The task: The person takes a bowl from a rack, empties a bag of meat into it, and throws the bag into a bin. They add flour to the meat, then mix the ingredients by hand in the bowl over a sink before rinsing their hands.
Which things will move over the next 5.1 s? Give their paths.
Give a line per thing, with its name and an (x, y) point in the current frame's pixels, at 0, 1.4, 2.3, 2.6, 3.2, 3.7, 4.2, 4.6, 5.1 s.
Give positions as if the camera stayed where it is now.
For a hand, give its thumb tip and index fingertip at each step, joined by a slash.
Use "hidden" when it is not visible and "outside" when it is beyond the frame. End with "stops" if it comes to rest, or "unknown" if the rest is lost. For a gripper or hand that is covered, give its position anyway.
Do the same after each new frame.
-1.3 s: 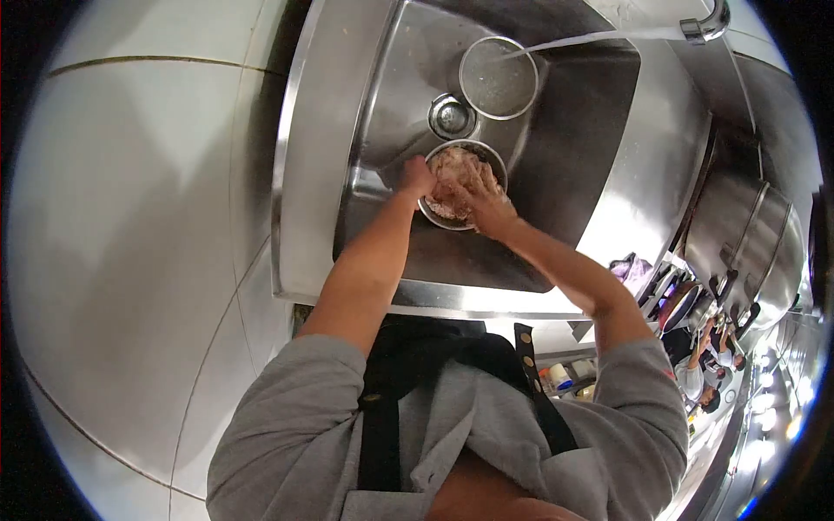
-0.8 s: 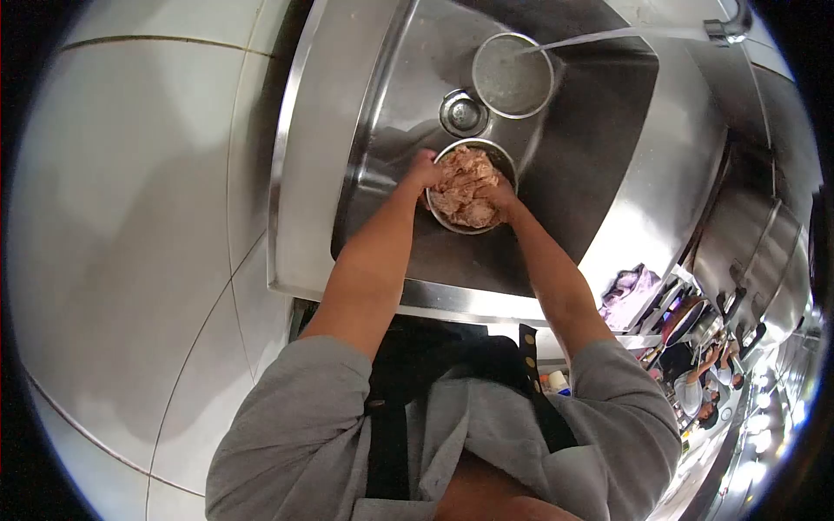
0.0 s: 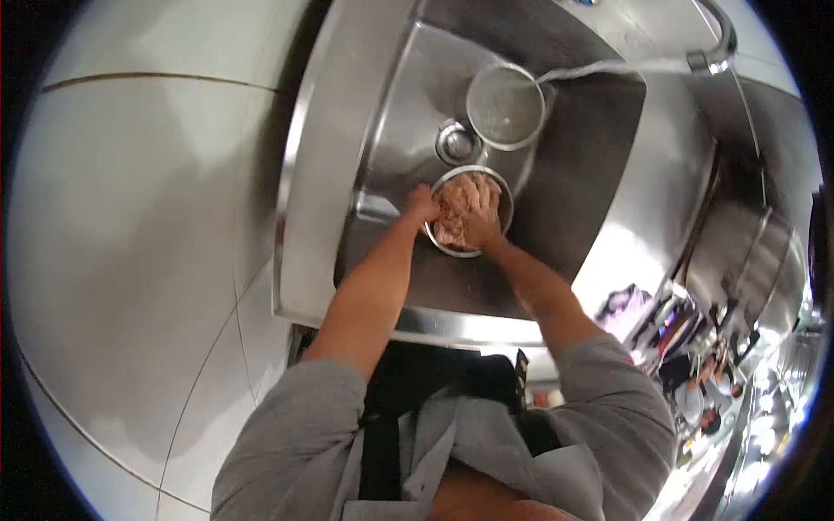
metal bowl of meat: (468, 211) (623, 284) stops
left hand: (434, 197)/(427, 187) (659, 355)/(675, 335) (664, 353)/(688, 342) (677, 355)/(696, 317) (668, 331)/(676, 315) (663, 307)/(666, 296) (670, 364)/(681, 342) (673, 330)/(674, 322) (696, 360)/(705, 346)
right hand: (452, 220)/(447, 189) (648, 322)/(699, 311) (695, 374)/(699, 335) (699, 371)/(696, 320) (650, 355)/(668, 314) (649, 368)/(673, 322) (713, 379)/(711, 331) (709, 388)/(714, 337) (724, 336)/(727, 288)

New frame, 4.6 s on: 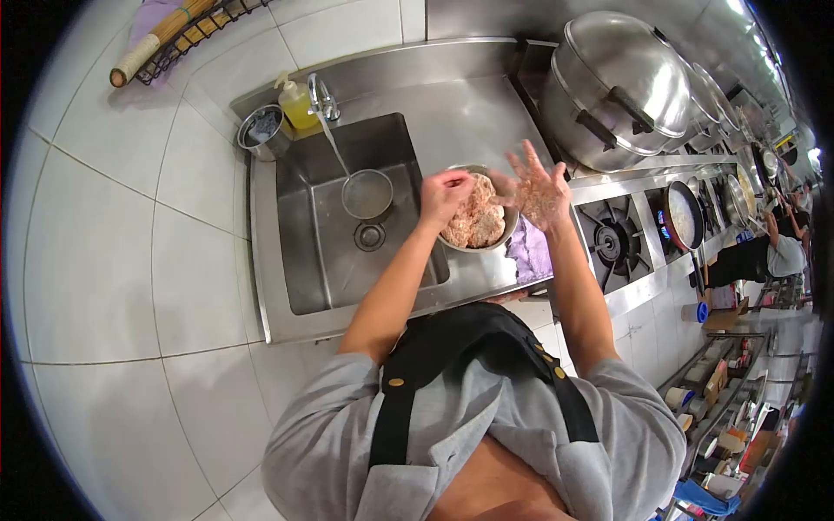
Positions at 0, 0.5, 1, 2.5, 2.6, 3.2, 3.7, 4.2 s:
left hand: (475, 181)/(475, 179) (492, 165)/(492, 153) (485, 201)/(483, 196) (490, 195)/(491, 188) (494, 195)/(495, 187) (475, 185)/(477, 183) (474, 209)/(481, 199) (486, 177)/(488, 166)
right hand: (567, 160)/(519, 143) (508, 130)/(490, 118) (551, 117)/(509, 105) (530, 156)/(505, 145) (523, 154)/(504, 140) (457, 179)/(475, 127) (491, 206)/(499, 144) (491, 196)/(478, 162)

